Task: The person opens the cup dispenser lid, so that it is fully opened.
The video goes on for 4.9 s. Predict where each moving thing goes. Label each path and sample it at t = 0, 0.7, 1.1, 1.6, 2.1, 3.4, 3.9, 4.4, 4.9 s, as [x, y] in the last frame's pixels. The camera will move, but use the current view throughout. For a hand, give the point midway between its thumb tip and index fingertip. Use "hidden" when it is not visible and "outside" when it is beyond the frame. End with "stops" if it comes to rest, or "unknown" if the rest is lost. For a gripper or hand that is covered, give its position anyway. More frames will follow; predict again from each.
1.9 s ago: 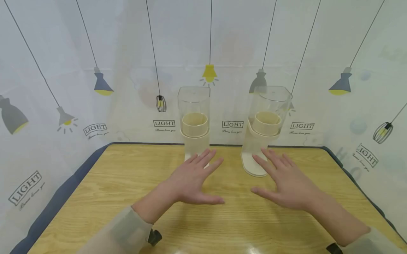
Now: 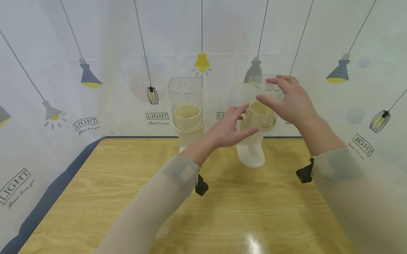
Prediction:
left hand: [251, 116] [253, 109] [256, 111] [256, 116] [255, 117] [259, 119] stops
right hand: [261, 89] [263, 93] [265, 94] [265, 95] [264, 96] [267, 95] [266, 94] [267, 93] [270, 93]

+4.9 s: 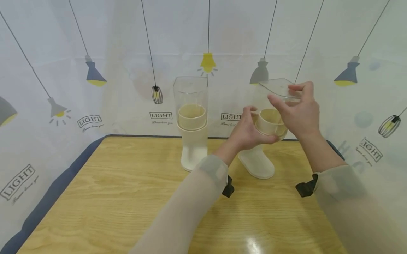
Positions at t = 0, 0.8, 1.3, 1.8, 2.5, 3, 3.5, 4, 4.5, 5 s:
clear plastic dispenser lid: [275, 105] [275, 105] [281, 103] [287, 93] [323, 82] [347, 93] [341, 125] [331, 142] [326, 147] [322, 143]
right hand: [277, 95] [273, 94] [276, 91] [285, 84] [321, 73] [343, 84] [342, 114] [336, 132] [329, 136] [326, 135]

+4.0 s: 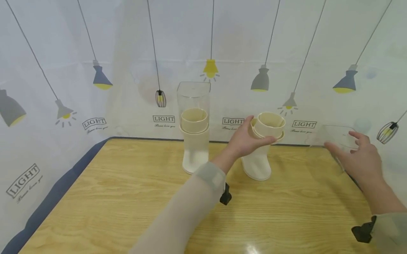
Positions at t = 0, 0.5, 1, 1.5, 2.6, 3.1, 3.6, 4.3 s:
clear plastic dispenser lid: [331, 146] [325, 151] [321, 148] stops
left hand: [261, 126] [261, 125] [261, 124] [262, 124] [264, 124] [263, 124] [258, 127] [236, 151]
right hand: [335, 137] [329, 141] [326, 140] [325, 139] [323, 139] [324, 139] [337, 136] [307, 141]

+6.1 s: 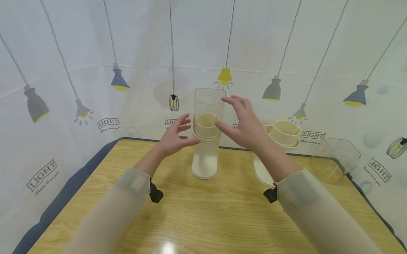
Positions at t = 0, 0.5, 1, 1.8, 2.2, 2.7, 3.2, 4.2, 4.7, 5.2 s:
left hand: [196, 126] [205, 121] [207, 127] [208, 132] stops
right hand: [219, 112] [211, 109] [213, 111] [216, 113] [216, 112] [214, 109] [211, 109] [212, 106] stops

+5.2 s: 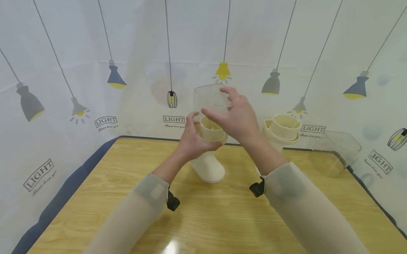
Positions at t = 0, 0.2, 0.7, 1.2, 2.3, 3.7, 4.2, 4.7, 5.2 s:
clear plastic dispenser lid: [212, 110] [214, 110] [231, 102] [258, 105] [342, 128] [351, 176] [358, 181] [355, 180] [354, 179]
right hand: [212, 100] [215, 99] [233, 91] [257, 94] [343, 119] [355, 161] [364, 168] [361, 167] [360, 166]

